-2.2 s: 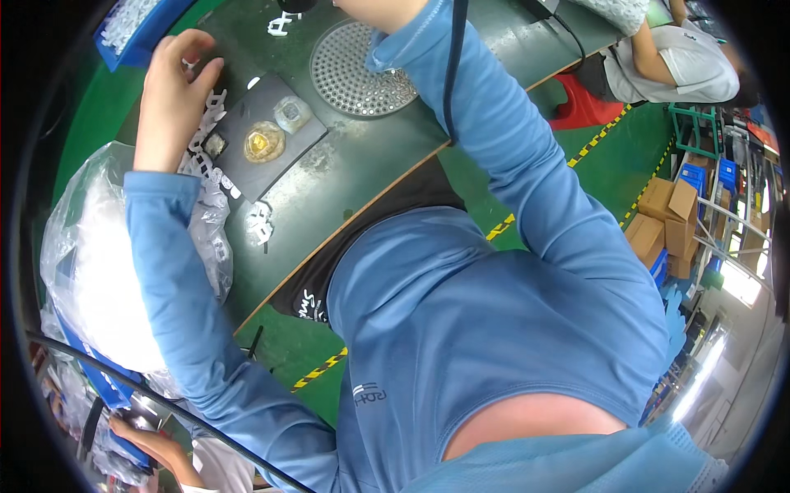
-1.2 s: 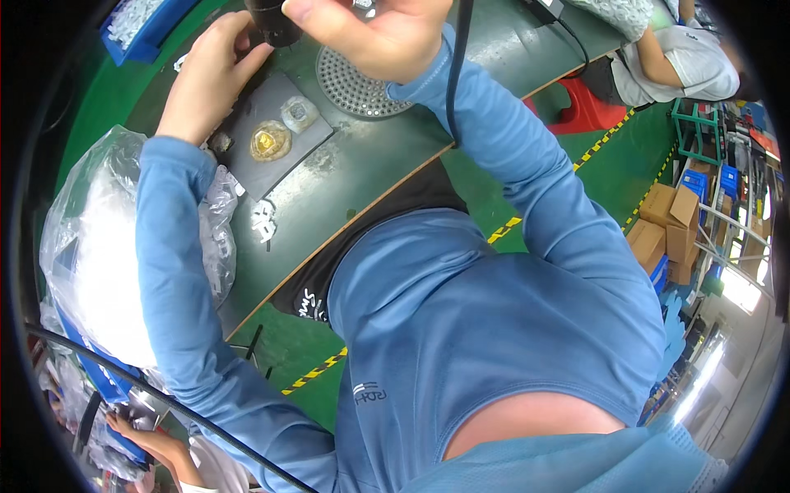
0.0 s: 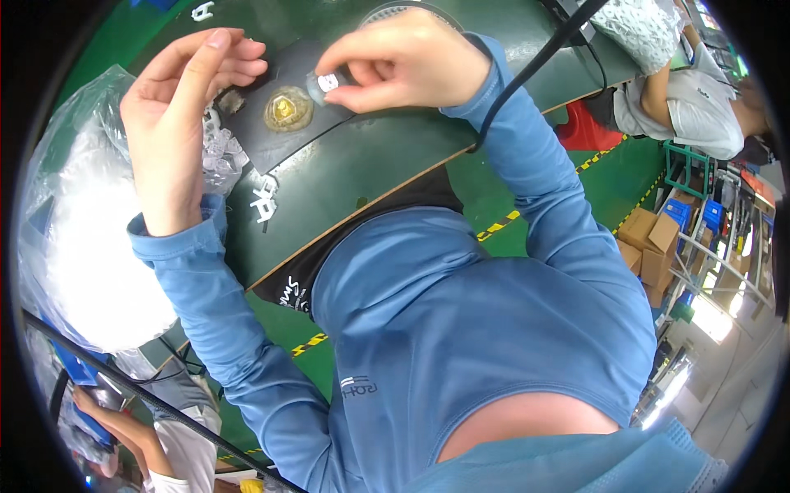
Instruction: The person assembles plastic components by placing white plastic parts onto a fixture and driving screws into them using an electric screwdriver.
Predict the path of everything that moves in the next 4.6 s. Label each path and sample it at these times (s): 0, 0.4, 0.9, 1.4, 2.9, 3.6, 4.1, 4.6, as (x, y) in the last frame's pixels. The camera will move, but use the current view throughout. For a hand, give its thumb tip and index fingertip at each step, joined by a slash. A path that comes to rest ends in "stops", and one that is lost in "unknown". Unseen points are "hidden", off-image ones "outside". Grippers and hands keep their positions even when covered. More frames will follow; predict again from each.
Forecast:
black electric screwdriver: hidden hidden (309, 5) hidden hidden hidden (366, 38) (364, 43)
white plastic bracket: (202, 12) (202, 12) (221, 12) (313, 40) (320, 75) (323, 76) hidden hidden
left hand: (220, 40)/(238, 31) (183, 24)/(176, 23) (211, 14)/(199, 22) (296, 60)/(292, 36) (331, 92)/(315, 70) (323, 93)/(315, 62) (327, 82)/(321, 62) (327, 80)/(321, 71)
right hand: (337, 88)/(327, 68) (321, 93)/(323, 75) (307, 97)/(315, 69) (318, 62)/(305, 43) unknown

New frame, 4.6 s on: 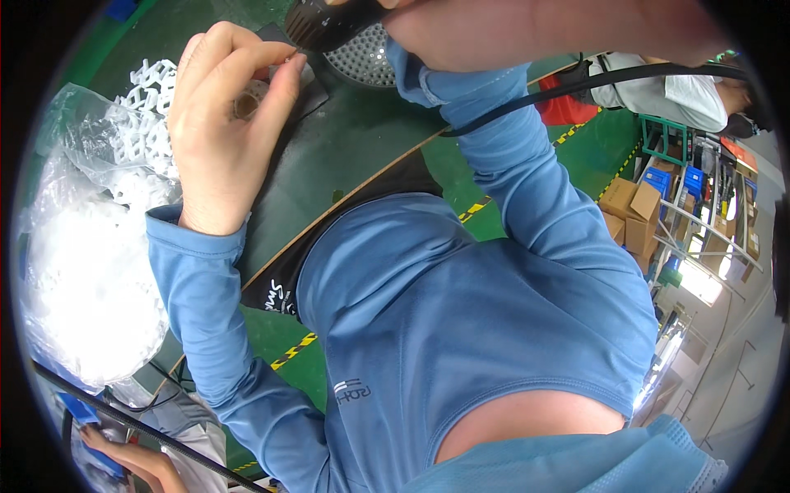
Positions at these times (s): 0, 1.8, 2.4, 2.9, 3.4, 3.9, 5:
black electric screwdriver: (331, 22) hidden (322, 24) (337, 7) (420, 22) hidden (283, 58)
left hand: (292, 65)/(285, 55) (301, 78)/(276, 58) (296, 77)/(276, 54) (296, 80)/(276, 57) (292, 79)/(279, 56) (299, 79)/(280, 57) (304, 67)/(273, 43)

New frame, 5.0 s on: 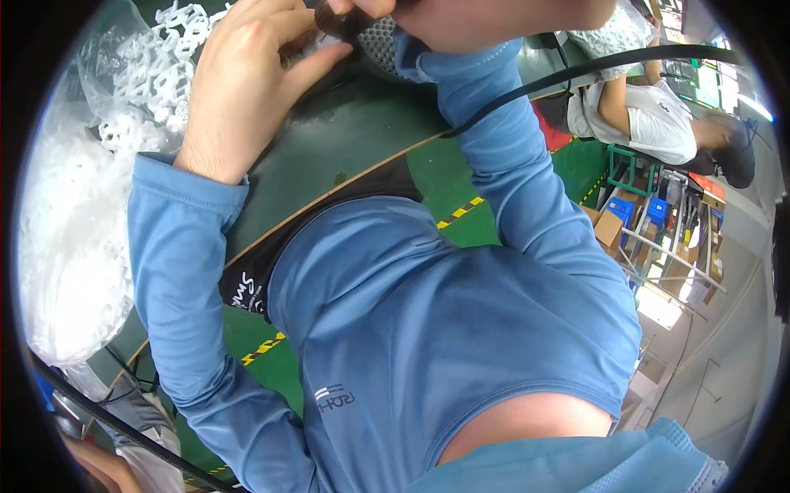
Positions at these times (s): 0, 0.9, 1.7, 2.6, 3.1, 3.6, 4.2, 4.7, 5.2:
black electric screwdriver: (346, 20) outside outside outside outside stops
white plastic bracket: (318, 41) hidden outside hidden hidden hidden hidden hidden hidden
small white plastic cap: (326, 44) hidden outside hidden hidden hidden hidden hidden hidden
small white plastic cap: hidden hidden hidden hidden hidden hidden (338, 38) (317, 42) (309, 53)
left hand: (331, 47)/(308, 16) (329, 55)/(295, 44) outside outside outside (234, 8)/outside outside outside outside

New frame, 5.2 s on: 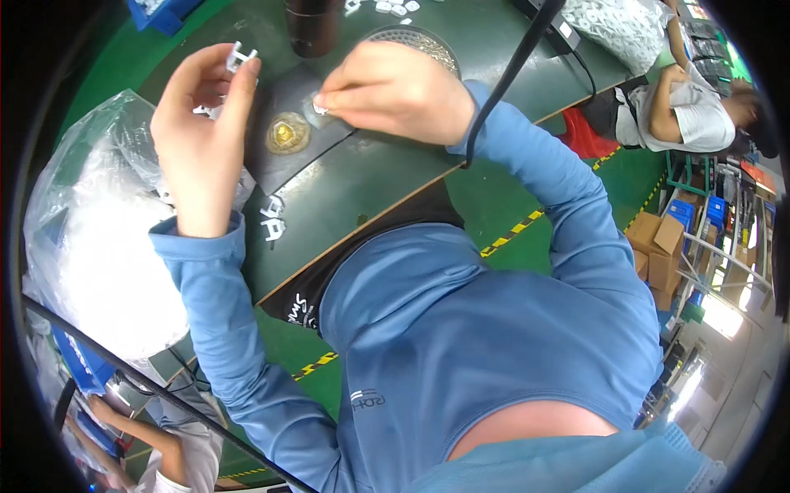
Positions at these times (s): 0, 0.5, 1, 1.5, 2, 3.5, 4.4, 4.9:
white plastic bracket: (241, 57) (244, 58) (204, 64) (211, 68) (223, 69) (286, 109) (308, 104) (313, 93)
small white plastic cap: (320, 107) (277, 76) (298, 80) (323, 85) (322, 103) hidden (321, 103) (320, 96)
left hand: (254, 64)/(234, 49) (259, 64)/(236, 51) (226, 61)/(210, 49) (224, 65)/(210, 52) (234, 69)/(220, 49) (293, 89)/(300, 100) (247, 80)/(253, 68) (328, 105)/(310, 80)
right hand: (341, 115)/(324, 102) (327, 90)/(315, 75) (311, 81)/(265, 77) (312, 97)/(315, 83) (316, 94)/(319, 85) (306, 119)/(275, 74) (321, 112)/(309, 92) unknown

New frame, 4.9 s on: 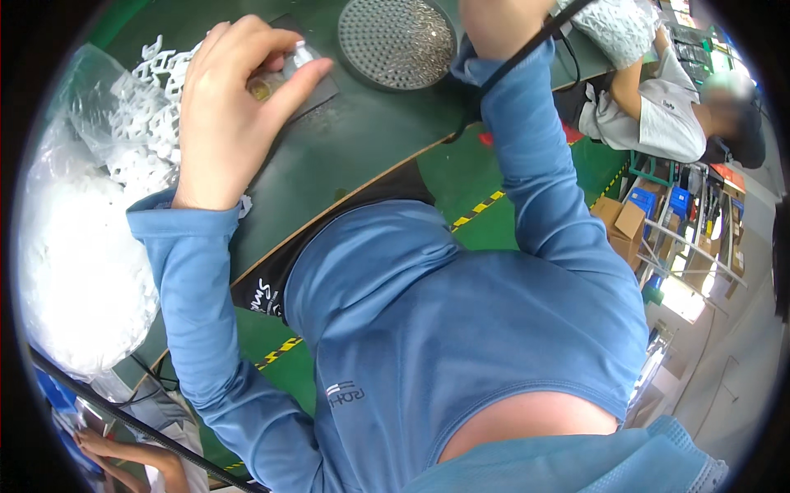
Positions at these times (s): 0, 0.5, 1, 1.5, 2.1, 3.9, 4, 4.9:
left hand: (313, 68)/(297, 39) (309, 74)/(292, 54) (306, 76)/(287, 51) (310, 66)/(308, 15) (315, 74)/(293, 66) (309, 73)/(290, 51) (310, 74)/(291, 52) (306, 71)/(312, 36)

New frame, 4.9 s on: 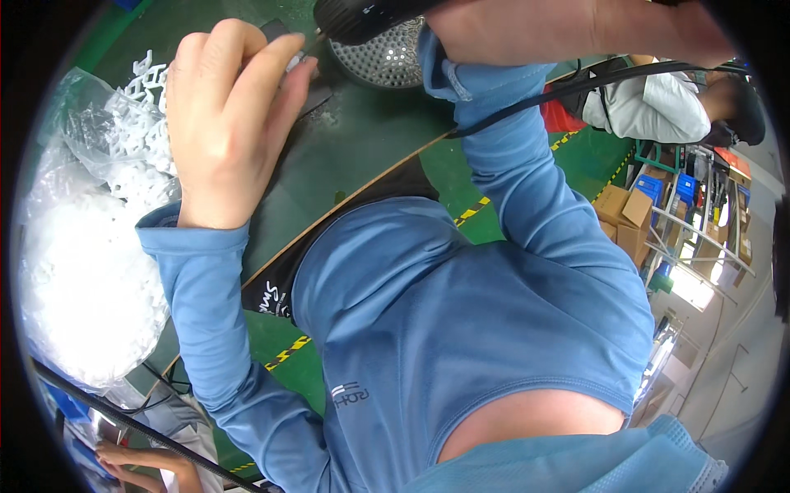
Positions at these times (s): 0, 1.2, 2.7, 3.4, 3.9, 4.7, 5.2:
black electric screwdriver: hidden hidden (313, 29) (317, 27) (331, 23) (351, 6) (446, 1)
left hand: (298, 73)/(300, 38) (299, 64)/(302, 40) (299, 72)/(274, 57) (301, 81)/(284, 57) stops

